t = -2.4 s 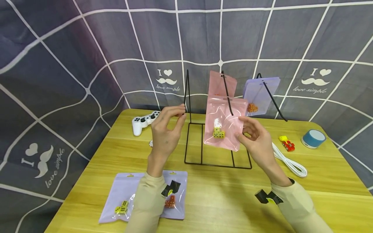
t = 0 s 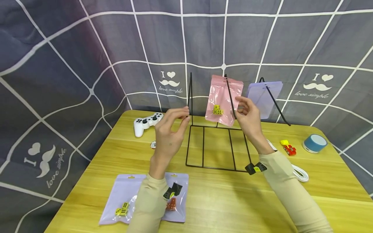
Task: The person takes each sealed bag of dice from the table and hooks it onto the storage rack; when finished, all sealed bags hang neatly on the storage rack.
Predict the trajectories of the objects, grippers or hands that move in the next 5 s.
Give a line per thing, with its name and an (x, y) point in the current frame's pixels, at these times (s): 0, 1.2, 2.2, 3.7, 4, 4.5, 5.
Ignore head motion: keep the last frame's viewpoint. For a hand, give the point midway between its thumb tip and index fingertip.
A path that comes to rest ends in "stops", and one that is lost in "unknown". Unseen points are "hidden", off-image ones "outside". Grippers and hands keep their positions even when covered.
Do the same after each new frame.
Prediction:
purple bag with yellow dice: (122, 199) (122, 199) (122, 199) (130, 198) (129, 197) (132, 197) (141, 180)
left hand: (187, 115) (187, 115) (183, 114) (113, 193) (113, 199) (117, 201) (126, 186)
right hand: (230, 105) (270, 122) (279, 124) stops

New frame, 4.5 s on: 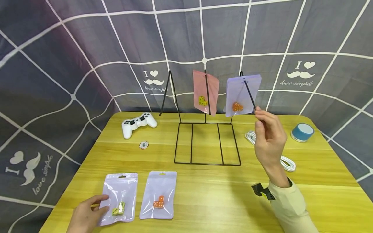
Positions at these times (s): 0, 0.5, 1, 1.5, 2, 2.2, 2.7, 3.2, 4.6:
purple bag with yellow dice: (119, 198) (124, 181) (137, 170) (155, 151) (158, 138) (160, 136) (161, 128) (165, 115) (170, 96)
left hand: (106, 202) (111, 187) (124, 178) (142, 160) (145, 147) (148, 145) (151, 136) (155, 122) (159, 102)

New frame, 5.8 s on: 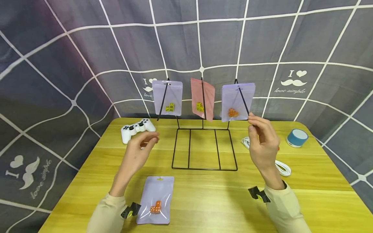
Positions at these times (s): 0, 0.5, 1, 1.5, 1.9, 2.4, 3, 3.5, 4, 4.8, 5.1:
purple bag with orange dice: (156, 199) (156, 199) (156, 199) (157, 199) (157, 198) (157, 186) (159, 168) (159, 152) (160, 140) (164, 127) (165, 119)
left hand: (154, 136) (147, 171) (142, 196) (144, 206) (143, 203) (142, 191) (142, 177) (142, 163) (144, 152) (149, 137) (151, 128)

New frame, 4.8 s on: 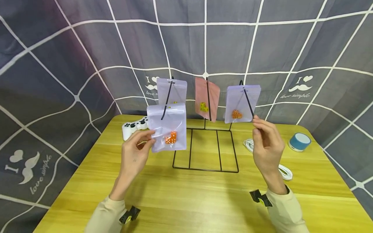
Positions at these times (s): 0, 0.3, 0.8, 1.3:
purple bag with orange dice: (168, 127) (169, 119) (171, 108) (171, 102)
left hand: (151, 136) (154, 127) (156, 116) (157, 109)

